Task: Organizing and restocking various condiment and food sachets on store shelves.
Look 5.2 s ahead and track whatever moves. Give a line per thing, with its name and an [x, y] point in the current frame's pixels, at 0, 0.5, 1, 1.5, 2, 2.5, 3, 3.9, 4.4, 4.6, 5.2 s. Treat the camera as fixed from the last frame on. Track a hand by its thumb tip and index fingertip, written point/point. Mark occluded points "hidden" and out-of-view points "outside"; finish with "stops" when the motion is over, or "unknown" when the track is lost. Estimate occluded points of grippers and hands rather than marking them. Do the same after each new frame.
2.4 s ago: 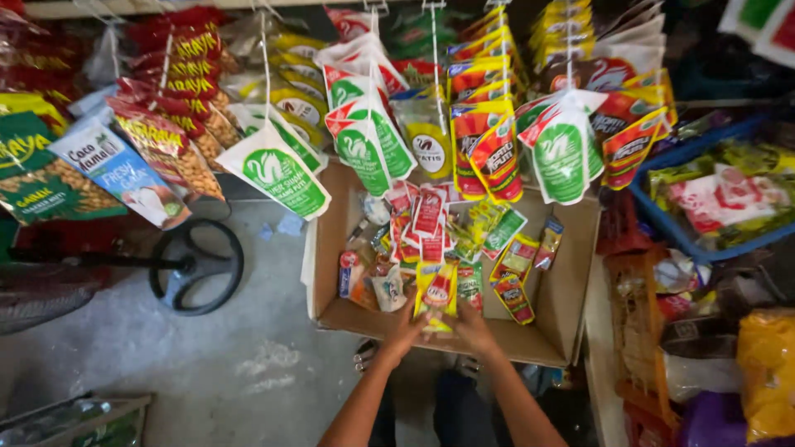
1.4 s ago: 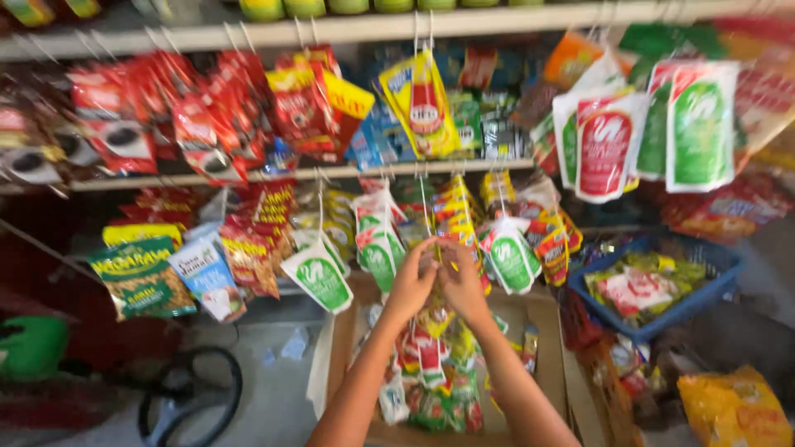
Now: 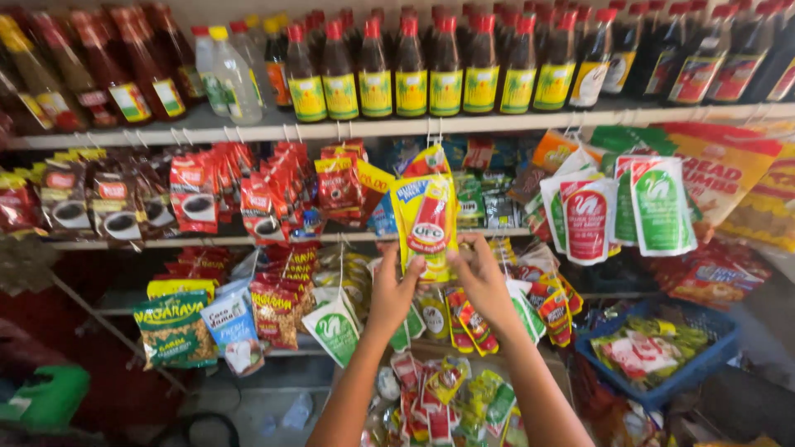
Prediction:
yellow UFC ketchup sachet: [426, 227] [449, 415] [454, 445] hidden hidden hidden hidden hidden hidden hidden hidden
red and yellow Datu Puti pouch: [429, 163] [429, 163] [429, 163] [429, 163] [429, 163] [428, 169] [422, 191] [430, 255] [446, 429] [450, 435] hidden
red and yellow Datu Puti pouch: [478, 325] [478, 325] [478, 325] [478, 325] [478, 325] [478, 325] [478, 325] [478, 325] [478, 325] [478, 325] [456, 330]
left hand: [420, 258]/[416, 246] [442, 436]/[438, 425] outside outside/[445, 432] [453, 383]/[449, 364] [447, 261]/[443, 235] [420, 247]/[403, 227] [434, 296]/[412, 269] outside outside [456, 347]/[442, 337]
right hand: [451, 255]/[452, 244] [447, 436]/[447, 424] outside outside/[452, 440] [456, 377]/[454, 365] [441, 198]/[462, 175] [432, 201]/[428, 192] [437, 282]/[443, 256] outside/[448, 439] outside [467, 389]/[476, 368]

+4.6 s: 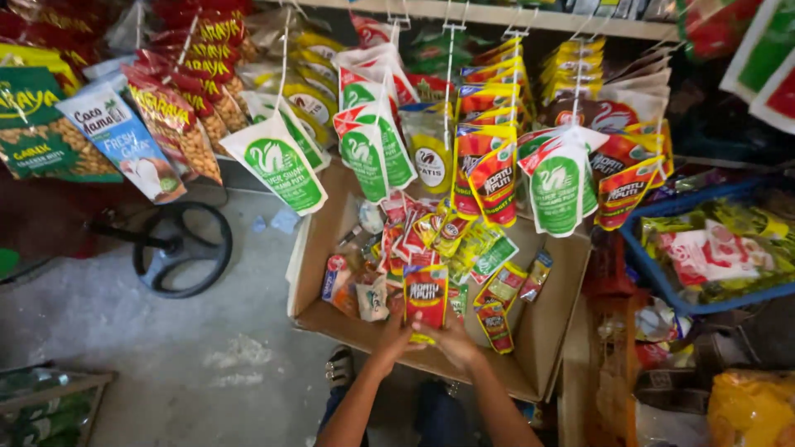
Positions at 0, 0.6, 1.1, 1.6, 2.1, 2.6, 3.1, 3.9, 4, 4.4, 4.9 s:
red and yellow Datu Puti pouch: [494, 183] [463, 189] [468, 218] [448, 293] [457, 249] hidden hidden hidden hidden hidden hidden
red and yellow Datu Puti pouch: [468, 161] [468, 161] [468, 161] [468, 161] [468, 161] [480, 175] [468, 224] hidden hidden hidden hidden
red and yellow Datu Puti pouch: hidden hidden hidden hidden hidden hidden [476, 156] [476, 156] [476, 156] [475, 196] [485, 211]
left hand: [418, 315]/[412, 299] [457, 209]/[442, 190] [449, 197]/[440, 198] [444, 300]/[450, 296] [445, 225]/[428, 204] [483, 198]/[472, 188] [470, 253]/[465, 233] [449, 249]/[431, 221] [458, 235]/[444, 203] [474, 238]/[463, 223] [479, 253]/[464, 238]
right hand: [416, 326]/[428, 296] [460, 248]/[477, 226] [477, 245]/[477, 224] [454, 300]/[454, 293] [481, 246]/[493, 217] [488, 213]/[494, 205] [471, 267]/[482, 259] [480, 250]/[501, 225] [481, 228]/[504, 199] [482, 230]/[487, 226] [489, 249]/[495, 240]

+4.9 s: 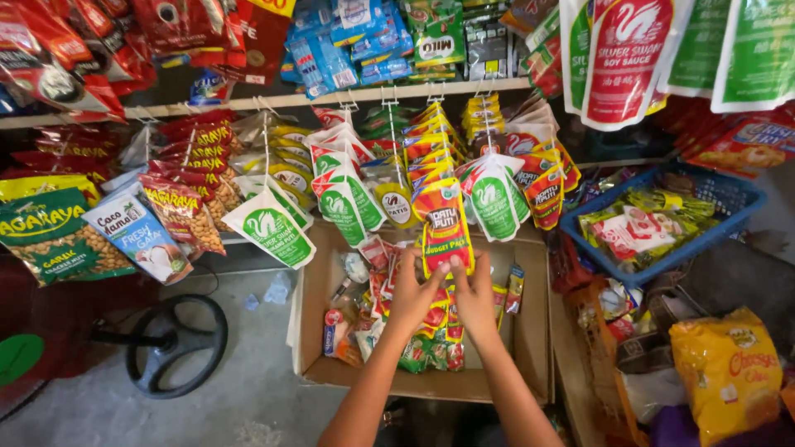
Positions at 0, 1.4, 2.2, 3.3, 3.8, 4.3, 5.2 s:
red and yellow Datu Puti pouch: hidden [437, 199] [430, 280] hidden hidden hidden hidden
red and yellow Datu Puti pouch: hidden hidden [432, 182] [436, 192] [436, 189] [440, 245] hidden
left hand: [447, 263]/[433, 255] [437, 218]/[430, 213] [440, 307]/[431, 291] [439, 218]/[419, 195] [438, 209]/[426, 204] [439, 259]/[428, 247] [429, 224]/[421, 203]
right hand: [455, 260]/[459, 253] [453, 249]/[455, 217] [442, 316]/[440, 305] [443, 214]/[457, 186] [447, 209]/[450, 201] [444, 277]/[452, 242] [462, 253]/[453, 234]

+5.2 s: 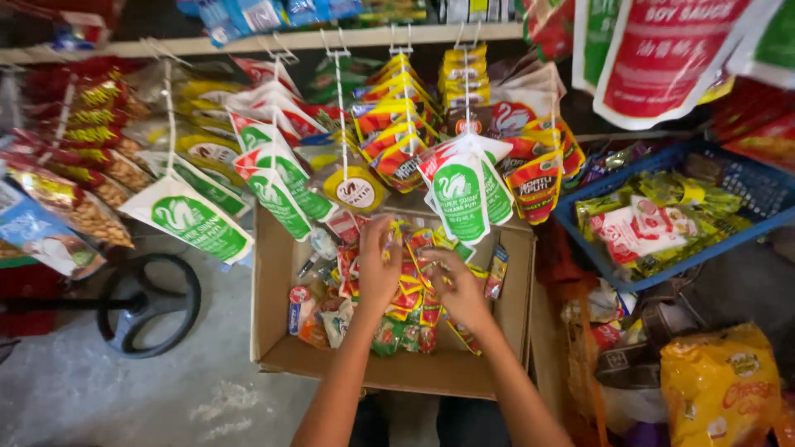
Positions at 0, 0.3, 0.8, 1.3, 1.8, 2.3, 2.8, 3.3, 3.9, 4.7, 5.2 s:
red and yellow Datu Puti pouch: [401, 161] [401, 168] [401, 210] [414, 263] [419, 271] hidden hidden hidden hidden hidden hidden
red and yellow Datu Puti pouch: hidden hidden hidden [389, 146] [389, 146] [389, 146] [389, 146] [374, 147] [357, 146] [347, 170] [368, 185]
left hand: [399, 241]/[389, 216] [409, 197]/[383, 167] [381, 187]/[372, 190] [401, 262]/[407, 253] [419, 296]/[417, 280] [399, 229]/[386, 201] [407, 186]/[393, 152] [408, 180]/[380, 142] [401, 193]/[375, 145] [406, 190]/[360, 154] [406, 205]/[390, 190]
right hand: [435, 274]/[427, 252] [420, 211]/[419, 175] [425, 230]/[430, 198] [409, 303]/[408, 288] [426, 300]/[427, 284] [416, 245]/[415, 216] [419, 63]/[424, 35] [405, 74]/[406, 47] [413, 104]/[397, 96] [396, 165]/[380, 112] [414, 226]/[420, 202]

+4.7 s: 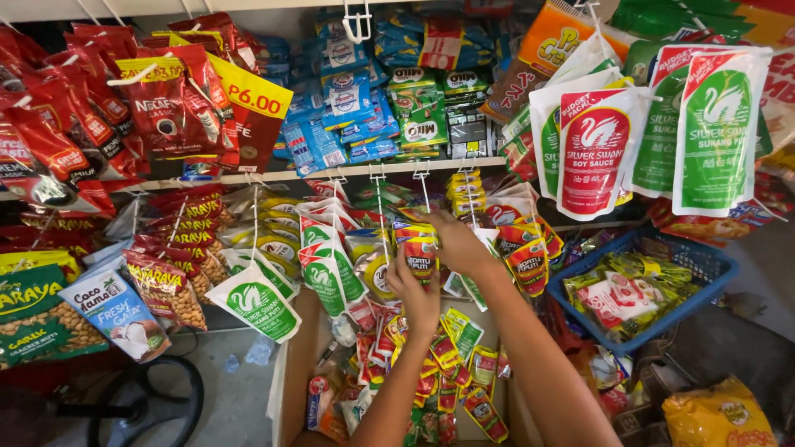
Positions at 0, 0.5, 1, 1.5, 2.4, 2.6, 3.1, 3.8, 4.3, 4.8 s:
red and yellow Datu Puti pouch: [419, 252] [425, 265] [440, 293] [455, 398] hidden hidden hidden hidden hidden hidden
red and yellow Datu Puti pouch: hidden hidden hidden [427, 256] [427, 256] [427, 256] [420, 271] [433, 328] [461, 347] hidden
left hand: [436, 274]/[400, 246] [437, 287]/[421, 275] [443, 307]/[435, 296] [452, 409]/[442, 400] [438, 306]/[415, 278] [435, 294]/[413, 264] [425, 293]/[413, 291] [430, 337]/[423, 324] [444, 370]/[429, 347] [434, 333]/[424, 312]
right hand: [430, 253]/[416, 214] [450, 301]/[455, 280] [452, 316]/[448, 293] [450, 422]/[445, 398] [450, 318]/[451, 285] [437, 297]/[448, 259] [429, 305]/[437, 294] [432, 361]/[445, 327] [462, 386]/[472, 362] [445, 342]/[446, 319]

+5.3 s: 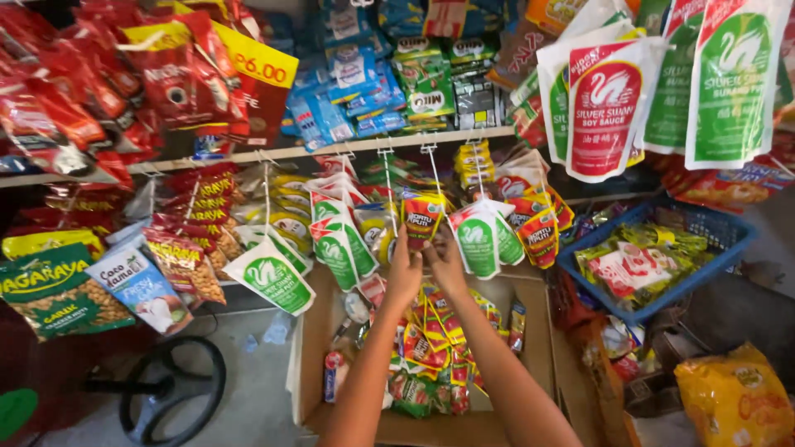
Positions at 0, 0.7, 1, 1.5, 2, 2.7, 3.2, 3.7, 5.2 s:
red and yellow Datu Puti pouch: [422, 217] [441, 255] [457, 298] [479, 322] hidden hidden hidden hidden hidden
red and yellow Datu Puti pouch: hidden [439, 217] [439, 217] [439, 217] [439, 217] [432, 234] [456, 257] [478, 346] hidden
left hand: [420, 250]/[403, 223] [438, 273]/[432, 253] [445, 322]/[439, 303] [463, 355]/[447, 328] [444, 316]/[433, 295] [428, 267]/[412, 242] [451, 288]/[447, 271] [464, 366]/[459, 357] [433, 251]/[415, 227]
right hand: [426, 245]/[438, 224] [459, 266]/[452, 261] [451, 343]/[456, 309] [474, 363]/[483, 336] [455, 322]/[450, 294] [437, 241]/[443, 236] [456, 280]/[461, 258] [464, 377]/[470, 350] [443, 212]/[452, 206]

